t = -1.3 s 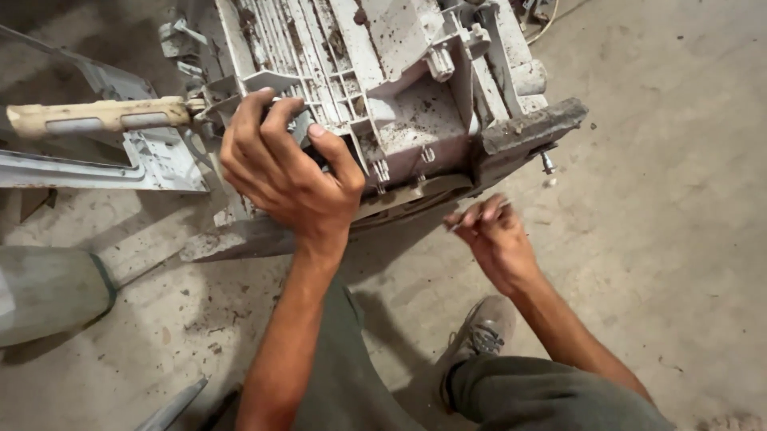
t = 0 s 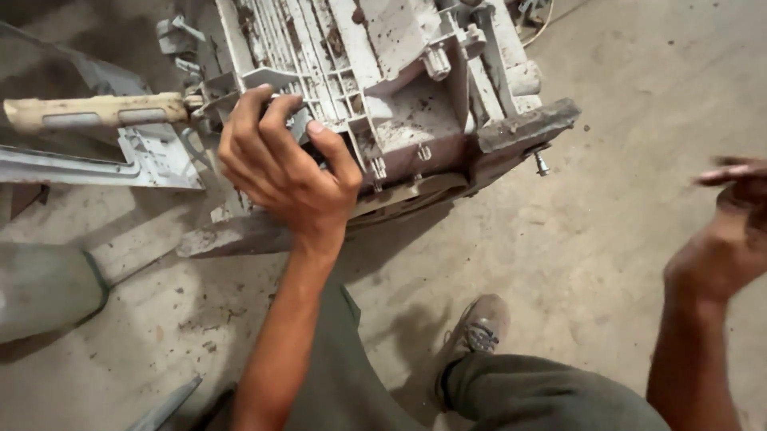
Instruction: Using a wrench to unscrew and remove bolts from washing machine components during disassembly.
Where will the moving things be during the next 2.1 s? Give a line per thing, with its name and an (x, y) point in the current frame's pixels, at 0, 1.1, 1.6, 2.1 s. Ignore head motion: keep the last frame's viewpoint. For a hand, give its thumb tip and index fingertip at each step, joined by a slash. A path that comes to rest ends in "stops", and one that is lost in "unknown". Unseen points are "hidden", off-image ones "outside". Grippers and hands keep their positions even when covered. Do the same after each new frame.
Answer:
small metal wrench: (741, 172) (558, 187) (561, 201) (564, 207)
right hand: (731, 188)/(729, 177) (535, 167)/(529, 185) (550, 163)/(531, 177) (542, 174)/(535, 174)

